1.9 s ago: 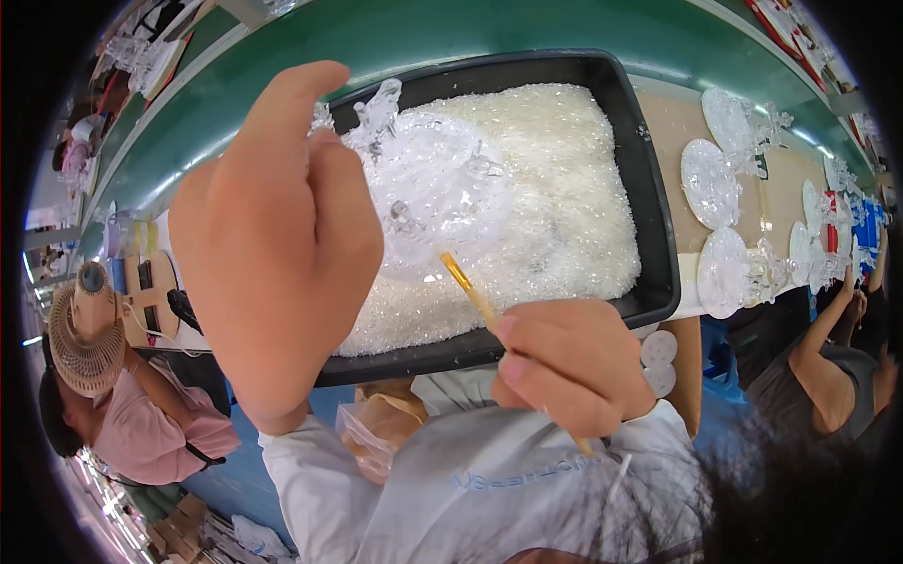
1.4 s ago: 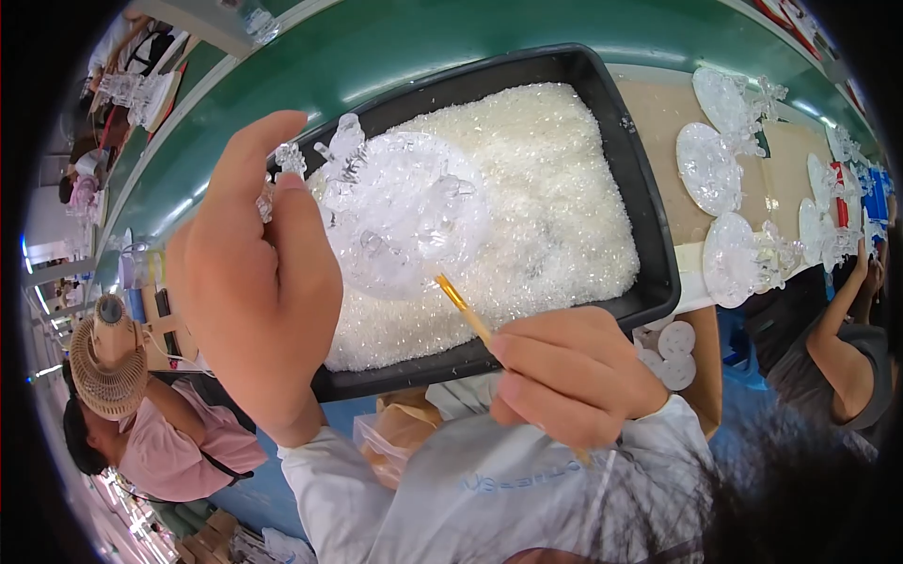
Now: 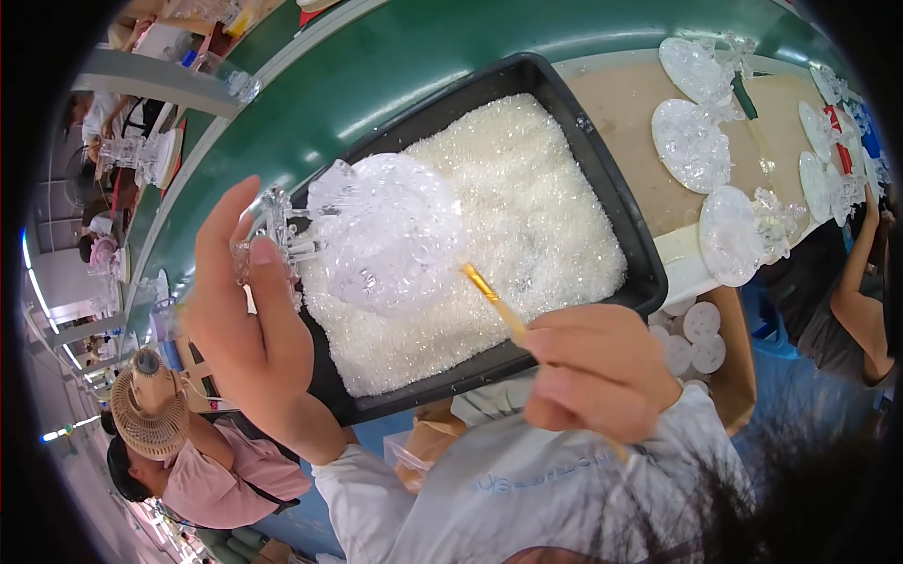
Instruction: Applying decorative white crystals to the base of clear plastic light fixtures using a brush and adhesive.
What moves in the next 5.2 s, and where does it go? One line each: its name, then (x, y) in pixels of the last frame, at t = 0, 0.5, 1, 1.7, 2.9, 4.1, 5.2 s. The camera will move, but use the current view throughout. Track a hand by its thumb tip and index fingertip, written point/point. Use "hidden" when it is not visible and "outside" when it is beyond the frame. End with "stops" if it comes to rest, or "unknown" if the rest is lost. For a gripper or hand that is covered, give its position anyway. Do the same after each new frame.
thin wooden brush with gold ferrule: (536, 352) (560, 338) (557, 341) (551, 328) (535, 325) (522, 323) (541, 337)
clear plastic fixture with round base: (360, 235) (383, 221) (382, 228) (381, 242) (371, 239) (368, 261) (375, 266)
left hand: (253, 240)/(249, 185) (251, 246)/(214, 204) (238, 254)/(200, 218) (250, 289)/(213, 262) (361, 282)/(328, 215) (346, 261)/(312, 204) (325, 270)/(288, 214)
right hand: (520, 385)/(545, 364) (543, 367)/(572, 342) (522, 375)/(567, 343) (522, 360)/(559, 330) (522, 347)/(513, 329) (512, 317)/(510, 313) (513, 333)/(517, 325)

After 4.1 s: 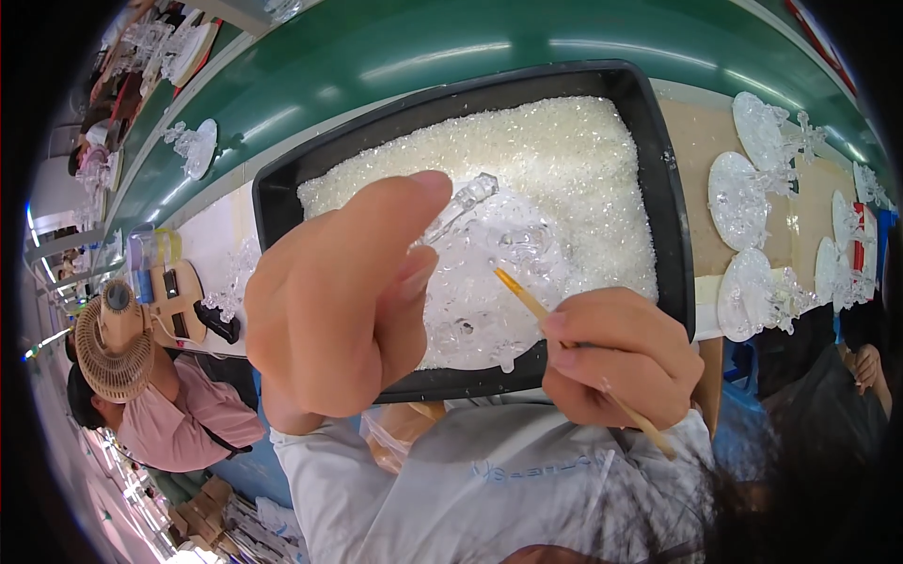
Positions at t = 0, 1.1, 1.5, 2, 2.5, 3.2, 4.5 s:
thin wooden brush with gold ferrule: (576, 352) (589, 369) (649, 340) (641, 342) (638, 349) (639, 351) (578, 376)
clear plastic fixture with round base: (459, 271) (460, 275) (442, 266) (458, 276) (440, 284) (448, 289) (444, 267)
left hand: (421, 261)/(394, 173) (389, 266)/(350, 177) (312, 249)/(346, 215) (333, 281)/(364, 295) (362, 331)/(366, 335) (395, 338)/(351, 326) (375, 293)/(360, 208)
right hand: (558, 338)/(575, 345) (555, 356)/(574, 357) (614, 354)/(644, 345) (603, 343)/(621, 341) (595, 356)/(627, 347) (591, 354)/(621, 349) (549, 345)/(571, 357)

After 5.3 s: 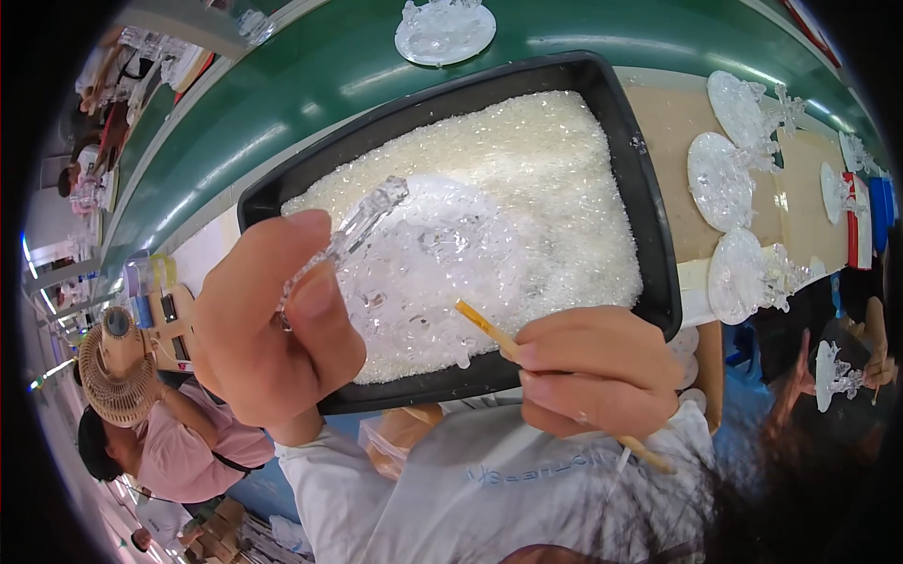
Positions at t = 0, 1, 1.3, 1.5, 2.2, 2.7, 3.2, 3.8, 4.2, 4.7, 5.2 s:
thin wooden brush with gold ferrule: (556, 381) (576, 384) (590, 382) (592, 380) (588, 376) (607, 381) (611, 386) (801, 250) hidden (725, 40) (580, 210)
clear plastic fixture with round base: (402, 268) (508, 255) (540, 250) (524, 243) (481, 254) (450, 272) (449, 310) (610, 198) outside outside outside
clear plastic fixture with round base: (444, 25) (444, 25) (444, 25) (444, 25) (444, 25) (444, 25) (444, 25) (444, 25) (726, 32) (739, 33) (556, 232)
left hand: (299, 278)/(282, 221) (278, 280)/(255, 219) (256, 273)/(227, 214) (241, 270)/(202, 210) (207, 293)/(179, 245) (225, 364)/(171, 332) (280, 370)/(240, 357) (175, 168)/(191, 150) outside (409, 125)/(406, 97) (407, 340)/(372, 230)
right hand: (518, 384)/(549, 378) (542, 388)/(567, 382) (547, 379)/(578, 375) (549, 380)/(584, 376) (546, 382)/(582, 368) (559, 403)/(606, 390) (567, 401)/(617, 394) (841, 264)/(813, 232) unknown

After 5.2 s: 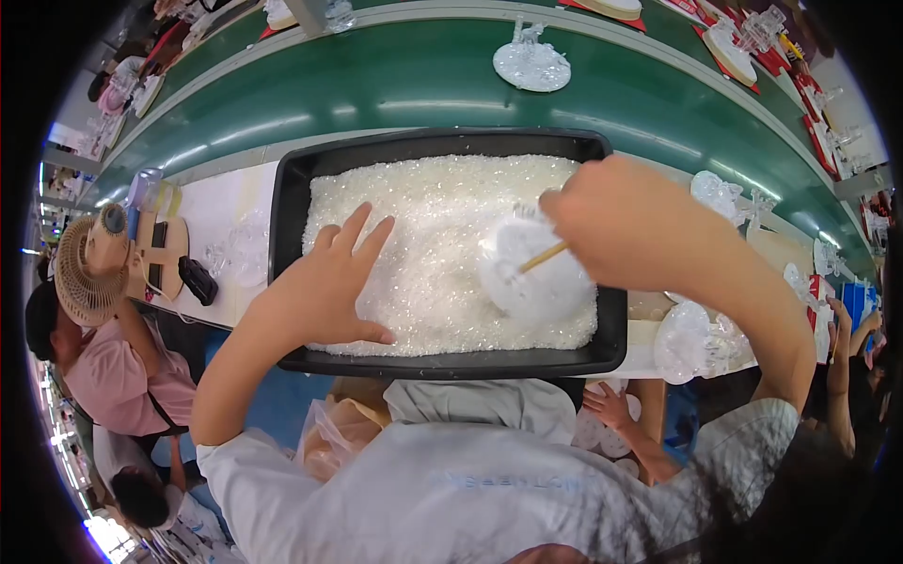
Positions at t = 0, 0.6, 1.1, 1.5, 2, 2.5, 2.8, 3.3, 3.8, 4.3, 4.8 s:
thin wooden brush with gold ferrule: (562, 247) (594, 253) (593, 283) (553, 309) (567, 243) (558, 311) (538, 324) (533, 329) (556, 316) (561, 254) (563, 181)
clear plastic fixture with round base: (536, 265) (527, 276) (528, 293) (512, 280) (504, 248) (475, 220) (460, 216) (435, 219) (434, 215) (488, 184) (478, 208)
left hand: (385, 326)/(387, 221) (415, 312)/(450, 226) (434, 316)/(451, 228) (421, 298)/(427, 241) (425, 256)/(428, 221) (417, 205)/(453, 177) (378, 201)/(421, 157) (373, 215)/(418, 185) (411, 239)/(417, 166) (355, 217)/(358, 206) (508, 258)/(560, 166)
right hand: (587, 232)/(583, 219) (580, 295)/(531, 256) (558, 310)/(577, 292) (512, 313)/(545, 299) (513, 255)/(544, 280) (537, 259)/(523, 267) (525, 268)/(513, 279) (520, 268)/(513, 284) (523, 269)/(494, 280) (587, 251)/(574, 238) (520, 197)/(538, 207)

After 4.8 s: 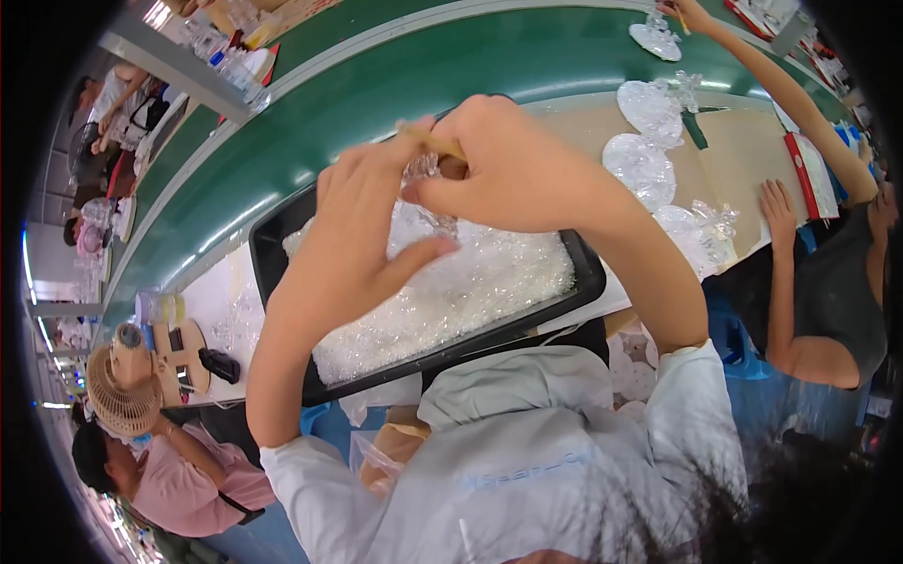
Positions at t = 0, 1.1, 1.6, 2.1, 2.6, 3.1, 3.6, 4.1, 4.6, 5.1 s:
thin wooden brush with gold ferrule: (451, 149) (516, 271) (498, 294) (482, 309) (494, 301) (476, 314) (468, 323) (523, 288) (520, 291) (506, 307)
clear plastic fixture with round base: (420, 209) (381, 231) (370, 231) (372, 231) (372, 228) (376, 232) (382, 232) (378, 225) (384, 215) (378, 230)
left hand: (438, 234)/(433, 138) (367, 198)/(344, 175) (379, 202)/(348, 171) (385, 207)/(351, 174) (372, 202)/(349, 167) (374, 203)/(349, 173) (371, 200)/(348, 170) (342, 207)/(324, 182) (328, 229)/(306, 205) (365, 292)/(321, 286)
right hand: (419, 179)/(444, 181) (499, 273)/(512, 253) (483, 296)/(489, 277) (470, 308)/(472, 292) (482, 305)/(484, 282) (457, 313)/(458, 295) (448, 326)/(440, 302) (500, 314)/(505, 295) (495, 300)/(498, 280) (479, 325)/(493, 293)

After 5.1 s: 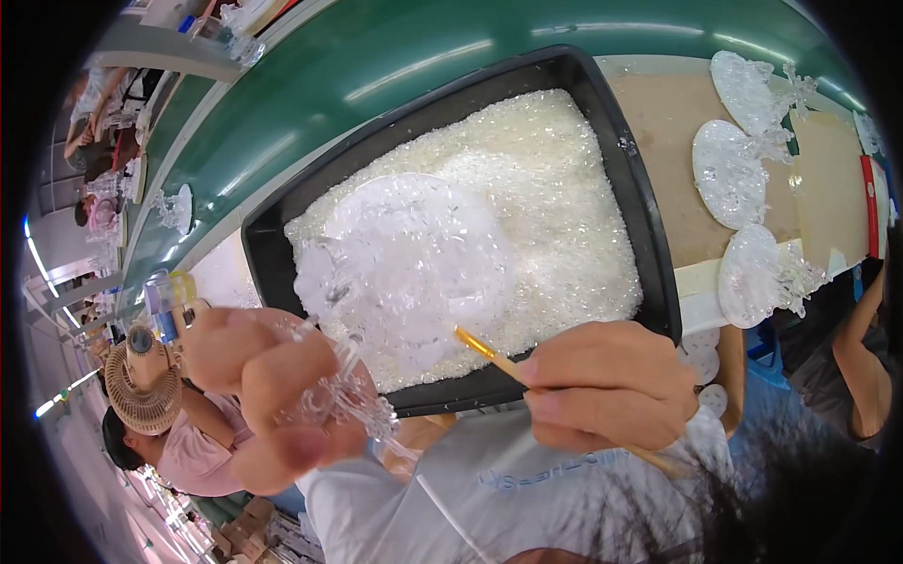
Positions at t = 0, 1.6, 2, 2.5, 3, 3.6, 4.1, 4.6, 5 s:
thin wooden brush with gold ferrule: (562, 400) (562, 399) (564, 407) (587, 403) (580, 396) (588, 383) (581, 373) (585, 365) (577, 358)
clear plastic fixture with round base: (388, 293) (401, 323) (394, 301) (375, 305) (370, 302) (384, 330) (395, 345) (397, 352) (401, 358)
left hand: (377, 390)/(316, 406) (407, 429)/(379, 433) (393, 395)/(351, 406) (335, 378)/(283, 402) (312, 415)/(274, 431) (341, 483)/(313, 494) (216, 417)/(218, 467) (215, 416)/(214, 460) (348, 493)/(355, 500)
right hand: (524, 408)/(550, 391) (525, 408)/(539, 396) (535, 402)/(548, 396) (540, 410)/(579, 398) (532, 402)/(566, 386) (540, 403)/(582, 381) (542, 384)/(571, 376) (548, 376)/(580, 365) (543, 368)/(570, 354)

